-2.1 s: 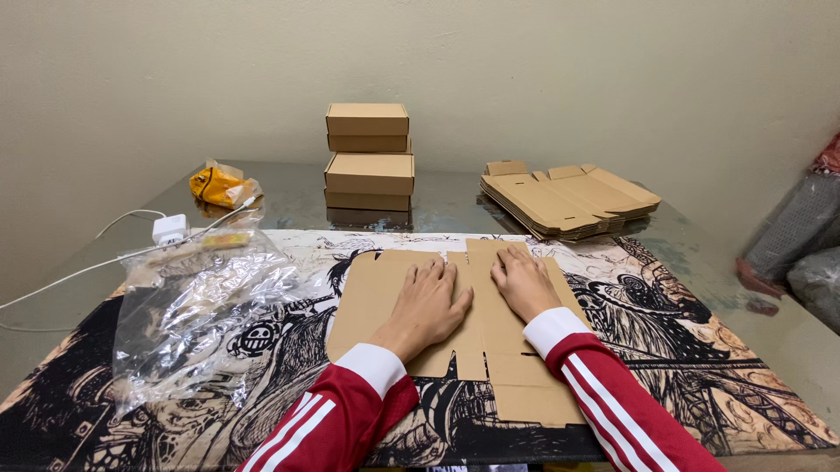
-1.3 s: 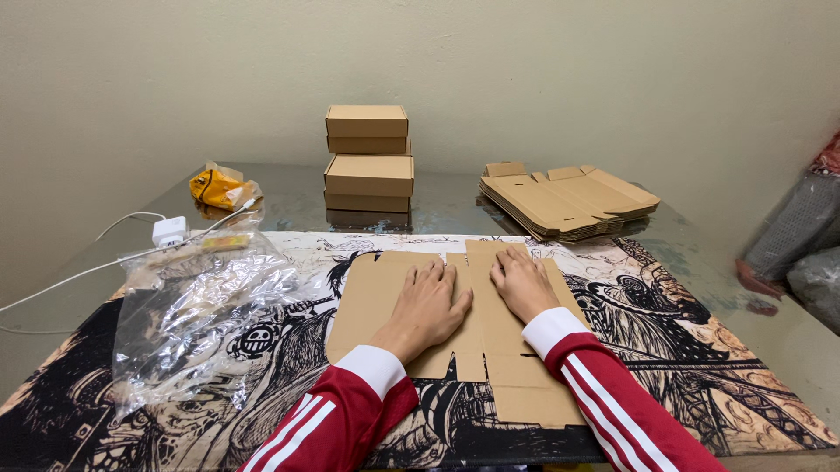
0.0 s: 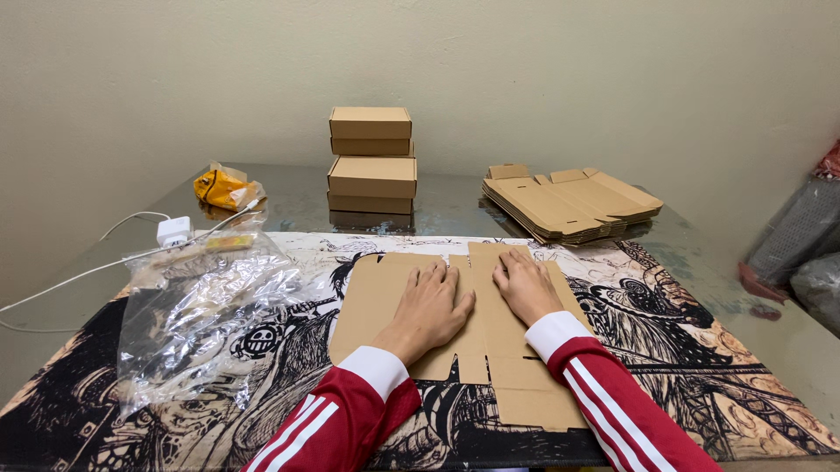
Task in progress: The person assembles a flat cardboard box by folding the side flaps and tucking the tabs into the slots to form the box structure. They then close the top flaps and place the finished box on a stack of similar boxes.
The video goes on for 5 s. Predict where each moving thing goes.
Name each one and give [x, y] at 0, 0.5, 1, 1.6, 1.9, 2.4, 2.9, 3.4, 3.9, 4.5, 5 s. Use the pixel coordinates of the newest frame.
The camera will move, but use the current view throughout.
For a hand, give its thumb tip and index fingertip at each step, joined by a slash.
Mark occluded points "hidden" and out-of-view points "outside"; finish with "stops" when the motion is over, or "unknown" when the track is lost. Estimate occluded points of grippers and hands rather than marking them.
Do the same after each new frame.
flat brown cardboard box blank: [467, 311] [467, 311] [467, 311] [467, 311] [467, 311] [467, 311] [467, 311] [491, 327] [494, 323] [520, 255] [549, 147]
left hand: [472, 293]/[456, 269] [473, 292]/[456, 269] [473, 293]/[456, 269] [473, 293]/[456, 269] [473, 293]/[456, 269] [472, 293]/[456, 269] [475, 293]/[456, 270] [425, 286]/[411, 265] [399, 290]/[389, 269] [310, 201]/[328, 206] [356, 212]/[359, 176]
right hand: [495, 265]/[498, 256] [496, 266]/[498, 257] [495, 265]/[497, 257] [495, 264]/[498, 256] [495, 265]/[498, 257] [495, 264]/[498, 256] [495, 266]/[498, 258] [575, 308]/[578, 298] [607, 312]/[604, 305] [662, 301]/[640, 241] [632, 244]/[640, 270]

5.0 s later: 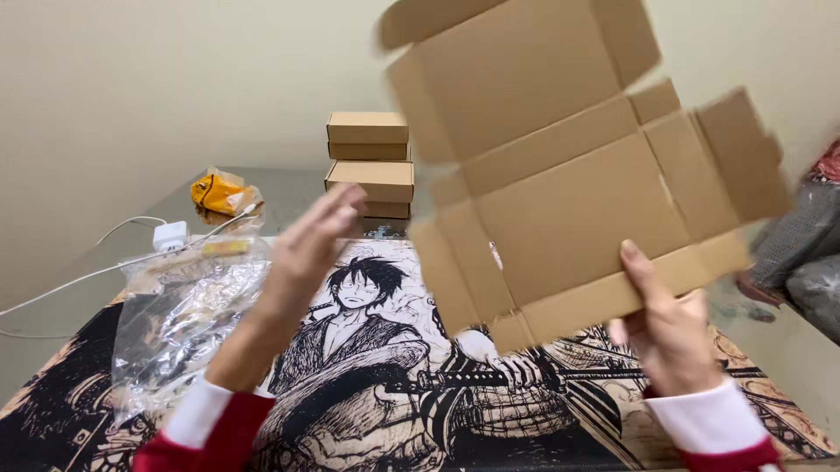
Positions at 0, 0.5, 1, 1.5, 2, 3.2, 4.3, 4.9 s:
flat brown cardboard box blank: [541, 152] [493, 202] [473, 187] [476, 175] [485, 171] stops
left hand: [347, 217]/[351, 181] [460, 319]/[464, 295] [431, 293]/[423, 287] [432, 302]/[424, 288] [430, 299]/[424, 286] [419, 297]/[410, 296] [417, 298]/[406, 288] [420, 293]/[416, 283]
right hand: [623, 249]/[632, 274] [539, 291]/[537, 295] [555, 291]/[554, 288] [550, 292]/[552, 284] [552, 299]/[556, 293] [552, 296]/[551, 294] [548, 298]/[552, 298] [551, 298]/[558, 297]

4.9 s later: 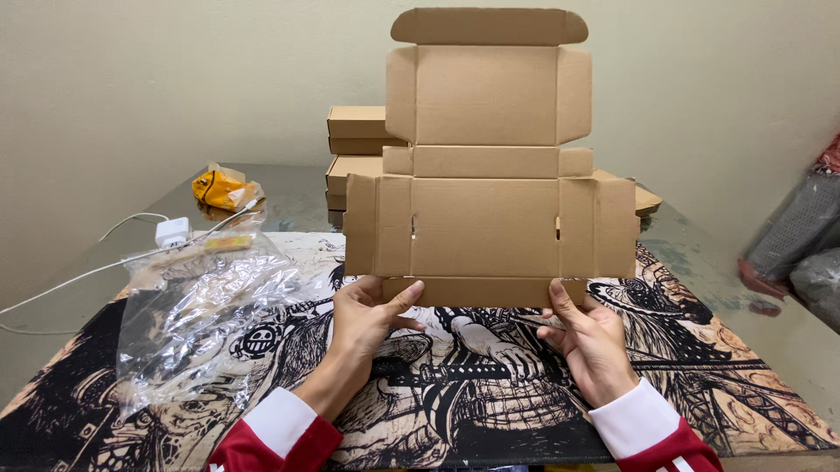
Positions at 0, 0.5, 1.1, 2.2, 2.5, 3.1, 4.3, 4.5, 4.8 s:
flat brown cardboard box blank: [487, 165] [474, 162] [471, 166] [481, 173] [471, 196] [478, 183] [488, 186] [489, 182] [491, 180]
left hand: [422, 287]/[418, 276] [411, 286]/[403, 276] [428, 294]/[416, 276] [425, 297]/[406, 289] [428, 297]/[423, 281] [434, 299]/[421, 267] [442, 305]/[427, 266] [442, 305]/[435, 278] [448, 313]/[456, 305]
right hand: [554, 291]/[561, 291] [543, 294]/[544, 295] [545, 290]/[546, 282] [554, 284]/[563, 274] [553, 288]/[563, 282] [551, 287]/[556, 281] [538, 293]/[536, 298] [539, 293]/[537, 296] [544, 290]/[545, 296]

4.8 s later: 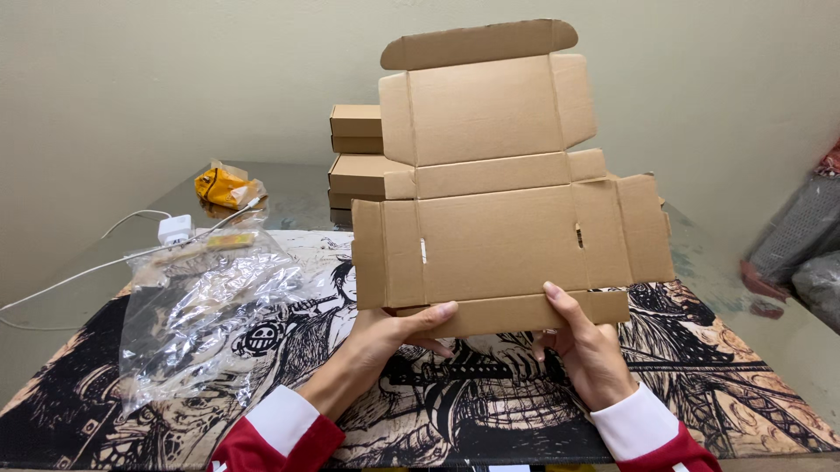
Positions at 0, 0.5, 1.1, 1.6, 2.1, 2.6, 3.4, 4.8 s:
flat brown cardboard box blank: [495, 178] [496, 194] [505, 186] [518, 179] [522, 181] [521, 187] [447, 215] [421, 219]
left hand: [451, 312]/[458, 303] [446, 304]/[443, 278] [446, 301]/[444, 273] [451, 306]/[432, 284] [451, 302]/[451, 294] [435, 295]/[436, 283] [426, 276]/[435, 285] [441, 300]/[442, 299]
right hand: [546, 290]/[547, 295] [543, 290]/[548, 298] [538, 296]/[542, 305] [531, 298]/[531, 305] [544, 294]/[551, 297] [524, 312]/[518, 312] [539, 295]/[535, 282] [523, 299]/[519, 300]

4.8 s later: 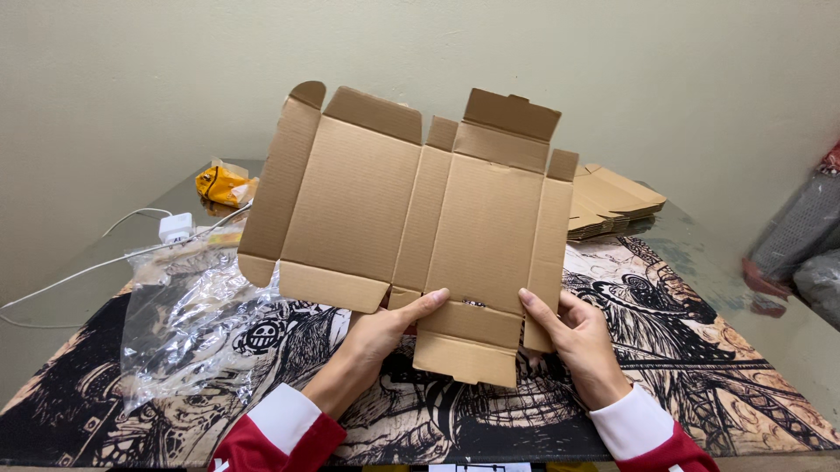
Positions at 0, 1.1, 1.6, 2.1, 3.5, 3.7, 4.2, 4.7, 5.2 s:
right hand: [525, 298]/[521, 299] [525, 301]/[517, 301] [532, 297]/[528, 302] [525, 304]/[520, 299] [512, 315]/[508, 320] [512, 315]/[508, 319] [513, 316]/[507, 321] [513, 316]/[509, 321] [516, 314]/[512, 316]

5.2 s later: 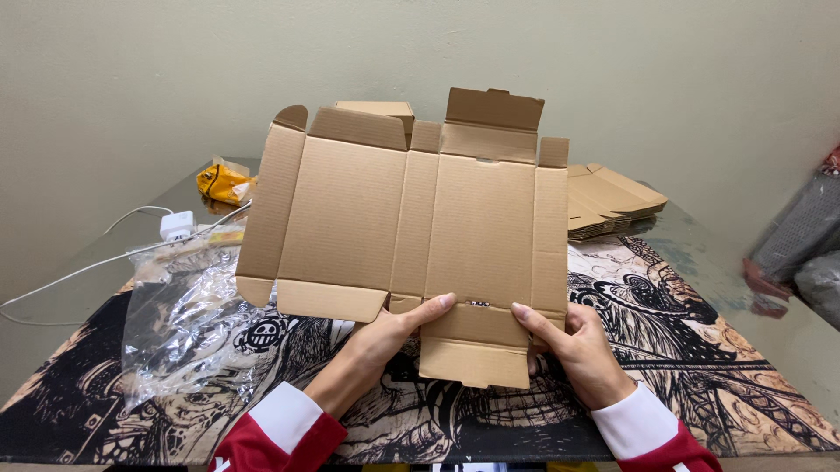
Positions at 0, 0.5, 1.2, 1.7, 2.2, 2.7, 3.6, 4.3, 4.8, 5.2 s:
flat brown cardboard box blank: [417, 222] [415, 219] [415, 225] [401, 214] [397, 211] [404, 217] [462, 195] [478, 203] [490, 209] [498, 195]
left hand: [451, 298]/[452, 285] [453, 298]/[459, 298] [457, 299]/[465, 293] [447, 290]/[438, 270] [443, 285]/[433, 266] [430, 297]/[446, 273] [434, 280]/[452, 292] [425, 282]/[437, 284] [411, 273]/[401, 287] [429, 286]/[428, 274]
right hand: [517, 313]/[513, 316] [519, 308]/[513, 304] [519, 312]/[512, 305] [503, 322]/[500, 322] [503, 328]/[496, 327] [513, 313]/[515, 319] [566, 277]/[565, 280] [573, 277]/[569, 277] [562, 281]/[575, 275] [562, 279]/[566, 291]

